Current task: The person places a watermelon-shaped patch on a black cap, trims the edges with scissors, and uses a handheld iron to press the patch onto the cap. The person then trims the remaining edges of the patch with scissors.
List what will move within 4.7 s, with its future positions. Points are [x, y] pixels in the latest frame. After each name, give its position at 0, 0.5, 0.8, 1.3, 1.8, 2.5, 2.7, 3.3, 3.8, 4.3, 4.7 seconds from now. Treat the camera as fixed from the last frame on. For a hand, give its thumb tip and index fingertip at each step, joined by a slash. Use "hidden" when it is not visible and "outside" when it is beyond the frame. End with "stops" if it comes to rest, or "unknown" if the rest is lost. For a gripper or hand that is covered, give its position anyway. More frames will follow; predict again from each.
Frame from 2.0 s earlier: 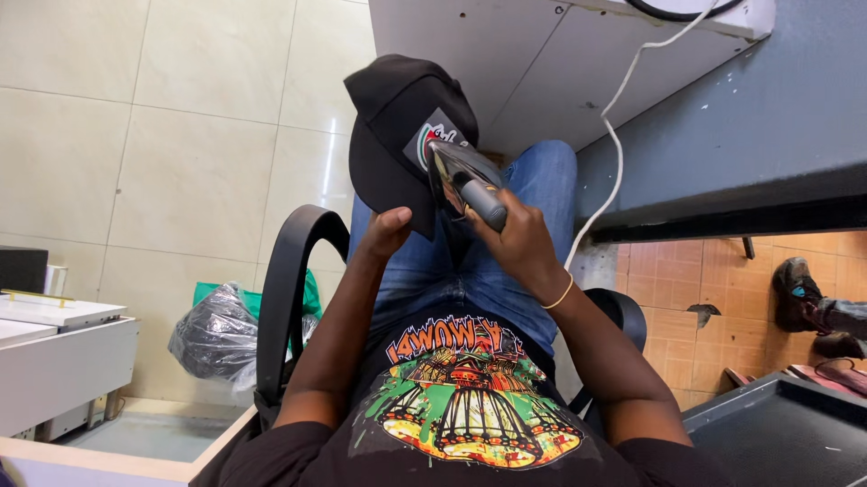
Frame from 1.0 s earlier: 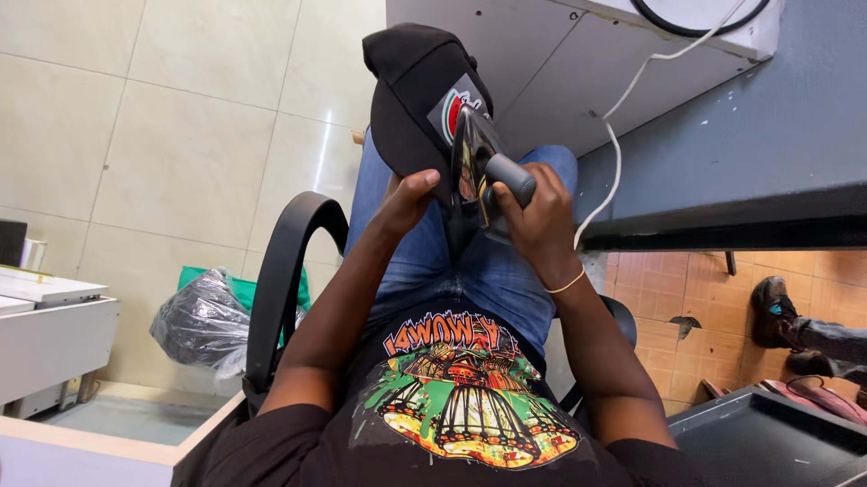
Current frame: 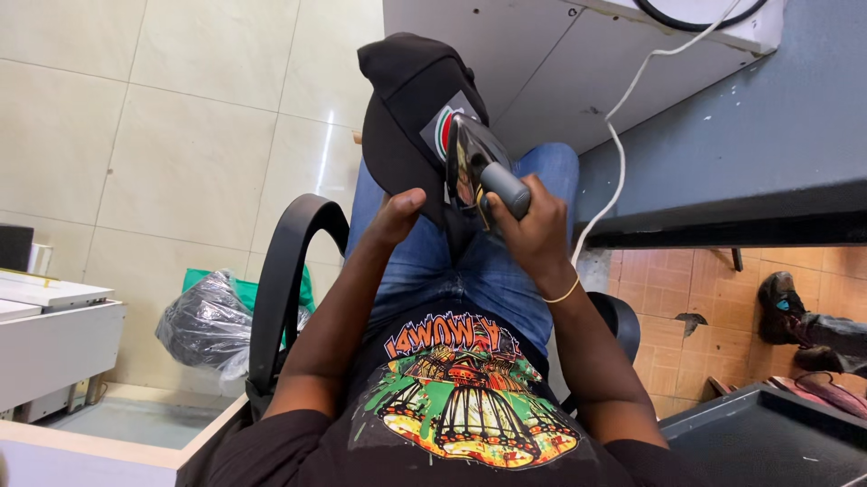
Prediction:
left hand: [427, 197]/[427, 154] [422, 200]/[425, 160] [431, 201]/[434, 161] [425, 205]/[421, 160] [417, 206]/[416, 167] [421, 216]/[420, 176] [424, 217]/[425, 169] [426, 213]/[431, 164] [428, 209]/[434, 169] [430, 210]/[433, 165] [428, 215]/[432, 176]

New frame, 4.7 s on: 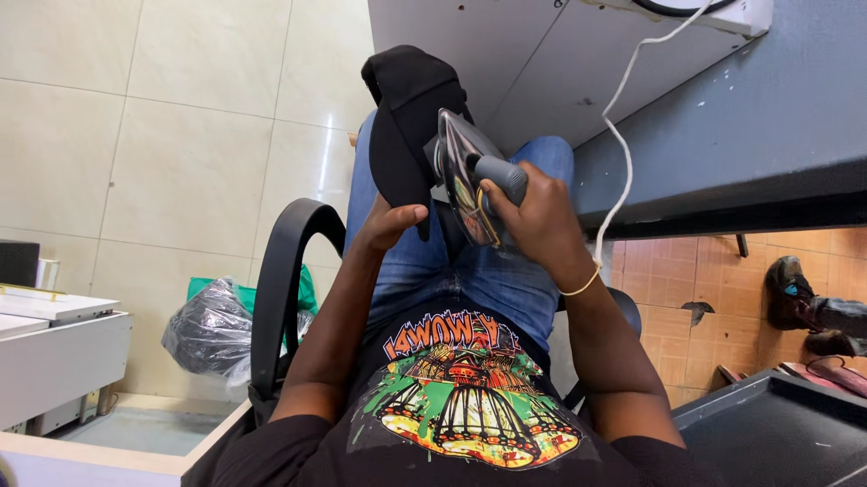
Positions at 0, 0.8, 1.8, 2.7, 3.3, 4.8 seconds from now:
black cap with watermelon patch: [410, 126] [414, 129] [412, 127] [411, 108] [411, 118] [404, 117]
left hand: [423, 215]/[425, 175] [423, 214]/[426, 175] [424, 211]/[428, 171] [380, 149]/[417, 125] [347, 143]/[406, 111] [415, 194]/[405, 147]
right hand: [486, 182]/[507, 195] [480, 197]/[503, 204] [475, 195]/[499, 197] [468, 198]/[492, 191] [481, 191]/[508, 191] [488, 183]/[509, 200]

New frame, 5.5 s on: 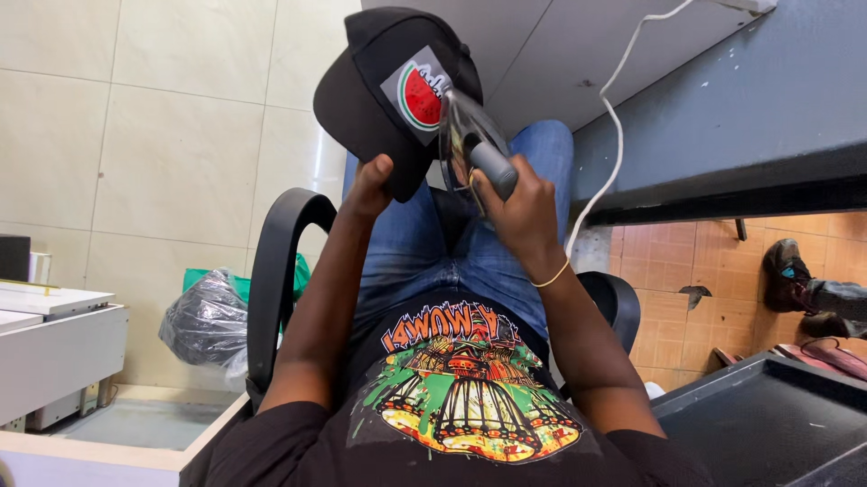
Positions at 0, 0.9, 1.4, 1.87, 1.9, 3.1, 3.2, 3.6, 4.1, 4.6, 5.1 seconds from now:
black cap with watermelon patch: [394, 99] [405, 84] [407, 85] [404, 84] [404, 84] [397, 98] [397, 97] [398, 98] [404, 97] [420, 72] [420, 79]
handheld iron with gray handle: [474, 153] [460, 159] [464, 161] [462, 161] [462, 161] [471, 161] [472, 161] [469, 161] [476, 159] [487, 136] [486, 143]
left hand: [407, 160]/[410, 112] [419, 159]/[421, 100] [416, 163]/[419, 103] [411, 168]/[416, 114] [411, 167]/[416, 111] [363, 145]/[392, 107] [365, 145]/[392, 107] [358, 144]/[393, 107] [359, 137]/[398, 98] [405, 135]/[420, 92] [424, 166]/[434, 109]
right hand: [475, 173]/[502, 184] [455, 183]/[482, 187] [458, 186]/[485, 189] [455, 188]/[484, 187] [456, 188]/[484, 188] [471, 181]/[496, 191] [472, 180]/[495, 193] [469, 184]/[494, 193] [475, 181]/[495, 190] [486, 153]/[510, 171] [485, 164]/[508, 179]

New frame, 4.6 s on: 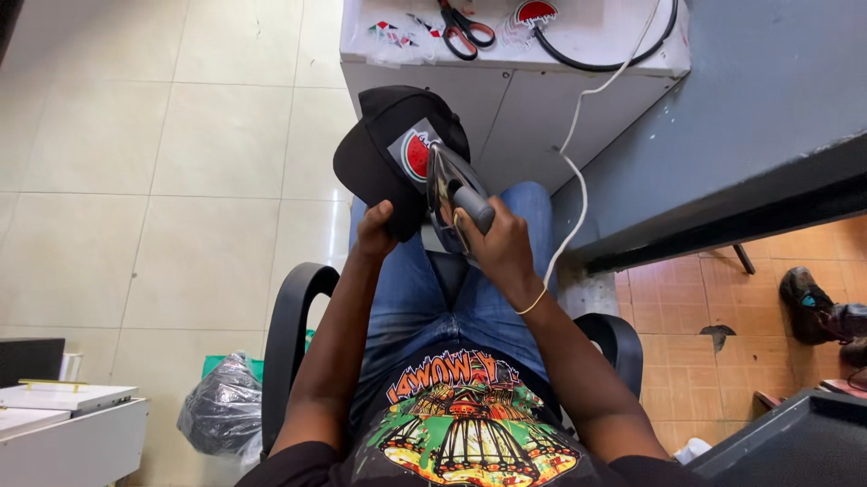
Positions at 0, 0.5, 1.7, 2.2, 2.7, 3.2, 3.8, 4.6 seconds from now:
handheld iron with gray handle: [457, 196] [458, 202] [455, 210] [457, 209] [456, 213] [450, 212] stops
left hand: [391, 205]/[400, 170] [410, 228]/[414, 181] [419, 236]/[411, 184] [436, 236]/[426, 183] [438, 241]/[432, 191] [448, 244]/[430, 226] [444, 228]/[428, 174] [439, 233]/[434, 190]

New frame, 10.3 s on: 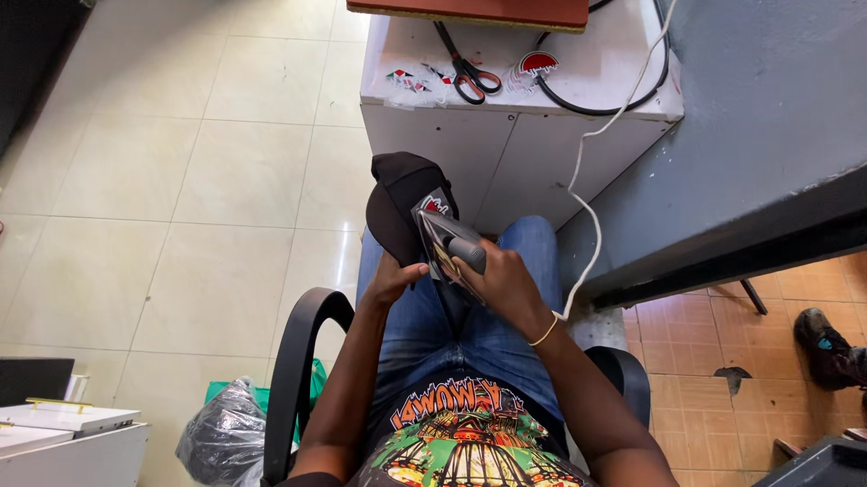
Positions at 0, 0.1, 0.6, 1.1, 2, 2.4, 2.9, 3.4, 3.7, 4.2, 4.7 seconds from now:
left hand: [433, 265]/[416, 217] [432, 263]/[415, 214] [410, 256]/[408, 219] [402, 255]/[416, 225] [406, 260]/[412, 232] [404, 257]/[409, 223] [399, 261]/[410, 225] [401, 264]/[408, 228] [409, 263]/[412, 225] [401, 257]/[405, 219] [432, 282]/[414, 227]

